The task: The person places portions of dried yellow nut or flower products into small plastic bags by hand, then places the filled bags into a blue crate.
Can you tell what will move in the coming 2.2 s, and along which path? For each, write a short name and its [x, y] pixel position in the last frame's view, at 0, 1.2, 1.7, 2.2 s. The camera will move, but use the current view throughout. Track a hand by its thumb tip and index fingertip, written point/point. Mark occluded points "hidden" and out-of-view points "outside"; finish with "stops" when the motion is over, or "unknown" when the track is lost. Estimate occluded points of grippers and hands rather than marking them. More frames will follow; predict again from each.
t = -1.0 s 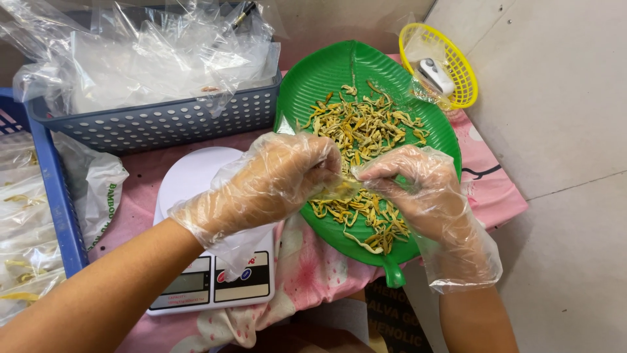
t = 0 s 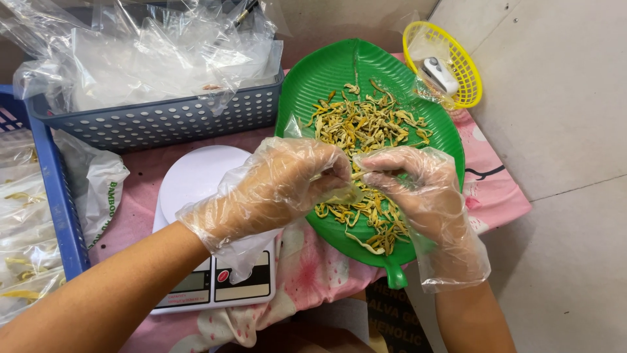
pinch of dried yellow flower strips: hidden [366, 177] [369, 176] [382, 180]
right hand: [366, 176]/[367, 168] [362, 173]/[357, 179] [367, 172]/[362, 171] [363, 179]/[364, 179]

